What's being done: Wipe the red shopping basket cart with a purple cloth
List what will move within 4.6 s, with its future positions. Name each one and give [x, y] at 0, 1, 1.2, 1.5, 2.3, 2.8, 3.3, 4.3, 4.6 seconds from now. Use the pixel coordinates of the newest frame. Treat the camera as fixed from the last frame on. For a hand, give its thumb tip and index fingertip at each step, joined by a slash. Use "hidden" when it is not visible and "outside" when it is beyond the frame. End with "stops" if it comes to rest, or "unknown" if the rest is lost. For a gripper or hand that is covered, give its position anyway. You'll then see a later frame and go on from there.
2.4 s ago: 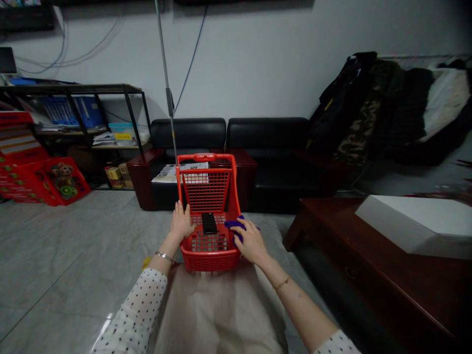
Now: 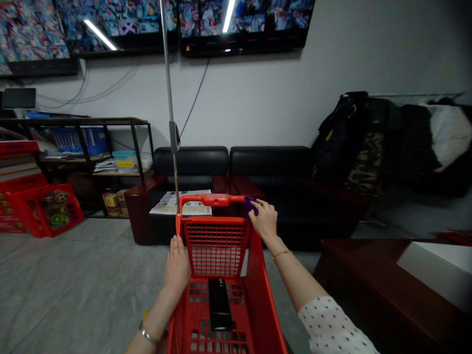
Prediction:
purple cloth: [251, 205] [197, 216] [220, 219] [230, 219] [224, 220] [196, 216] [219, 219] [212, 218] [209, 217]
left hand: [181, 266]/[179, 236] [181, 269]/[183, 239] [181, 270]/[183, 242] [184, 273]/[185, 241] [183, 274]/[183, 242] [182, 272]/[181, 241] [187, 273]/[180, 242] stops
right hand: [254, 209]/[251, 202] [195, 224]/[194, 216] [222, 224]/[221, 217] [231, 224]/[230, 217] [227, 226]/[225, 219] [192, 227]/[187, 218] [222, 227]/[217, 218] [211, 222]/[209, 215] [206, 219]/[206, 215]

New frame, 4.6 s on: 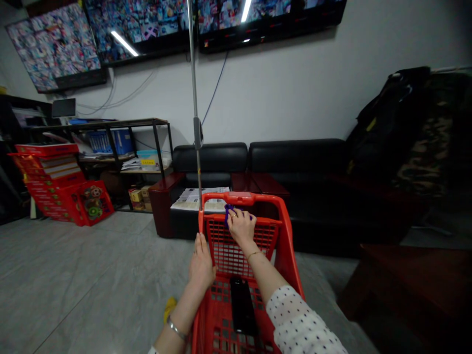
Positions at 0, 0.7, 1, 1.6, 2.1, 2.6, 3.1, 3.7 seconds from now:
red shopping basket cart: [242, 279] [241, 283] [242, 282] [243, 282] [243, 284] [241, 295] [242, 312] [240, 311]
purple cloth: [230, 213] [249, 216] [281, 193] [279, 233] [276, 216] [283, 279] [283, 295] [283, 254]
left hand: [212, 267]/[202, 233] [207, 265]/[201, 233] [208, 263]/[200, 232] [206, 262]/[200, 233] [205, 261]/[199, 232] [205, 261]/[198, 233] [207, 261]/[197, 233] [208, 281]/[195, 249]
right hand: [228, 216]/[227, 211] [250, 221]/[249, 216] [282, 197]/[283, 191] [280, 244]/[278, 234] [277, 220]/[275, 211] [287, 296]/[279, 274] [289, 315]/[277, 296] [297, 260]/[283, 236]

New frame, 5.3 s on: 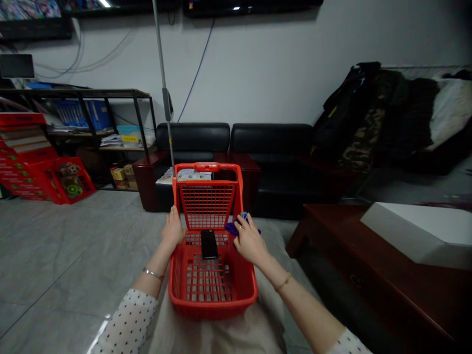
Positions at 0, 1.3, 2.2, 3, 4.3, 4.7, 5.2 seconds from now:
purple cloth: hidden [247, 215] [241, 236] [227, 199] [247, 191] [226, 233] [234, 207]

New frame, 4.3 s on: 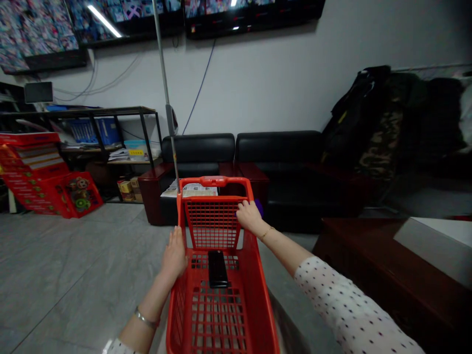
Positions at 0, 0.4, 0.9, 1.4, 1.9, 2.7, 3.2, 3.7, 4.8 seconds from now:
red shopping basket cart: [218, 262] [218, 259] [217, 262] [218, 268] [214, 267] [217, 268] [215, 255] [202, 245] [201, 236]
purple cloth: [257, 207] [236, 256] [244, 225] [239, 202] [243, 296] [243, 280] [238, 254] [230, 250] [239, 254]
left hand: [183, 254]/[179, 227] [184, 255]/[179, 228] [187, 252]/[178, 227] [186, 253]/[179, 226] [187, 251]/[178, 225] [194, 258]/[183, 229] [202, 261]/[196, 239] [196, 250]/[192, 235] [219, 242]/[215, 231]
right hand: [233, 231]/[233, 223] [241, 257]/[239, 254] [244, 232]/[245, 219] [244, 208]/[242, 199] [254, 303]/[240, 283] [254, 291]/[242, 274] [246, 256]/[237, 246] [239, 251]/[230, 242] [248, 257]/[241, 245]

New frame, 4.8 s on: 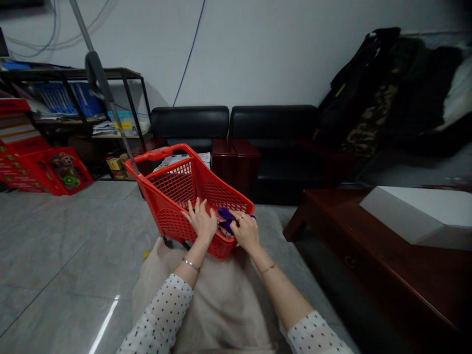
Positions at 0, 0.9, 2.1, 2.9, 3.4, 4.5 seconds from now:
red shopping basket cart: [193, 205] [202, 199] [201, 199] [200, 199] [200, 203] [208, 201]
purple cloth: [227, 218] [251, 202] [227, 204] [223, 206] [226, 208] [183, 197]
left hand: [209, 209]/[206, 200] [206, 196]/[201, 192] [182, 189]/[179, 193] [183, 193]/[183, 188] [146, 192]/[123, 178] [145, 179]/[145, 172]
right hand: [235, 220]/[229, 211] [257, 203]/[254, 198] [228, 205]/[226, 199] [225, 205]/[224, 200] [229, 207]/[229, 201] [183, 198]/[182, 190]

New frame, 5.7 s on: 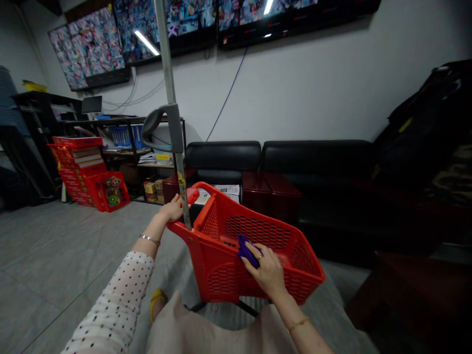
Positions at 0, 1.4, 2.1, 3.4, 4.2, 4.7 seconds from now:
red shopping basket cart: [242, 246] [244, 243] [245, 232] [235, 237] [231, 228] [231, 229]
purple cloth: [247, 251] [242, 236] [254, 242] [269, 220] [237, 209] [252, 212]
left hand: [190, 206]/[186, 197] [205, 225]/[207, 215] [219, 216]/[220, 206] [217, 216]/[211, 221] [228, 215]/[222, 221] [218, 214]/[218, 217]
right hand: [245, 256]/[246, 243] [245, 237]/[242, 230] [251, 245]/[259, 236] [265, 222]/[266, 216] [237, 212]/[238, 205] [255, 214]/[258, 205]

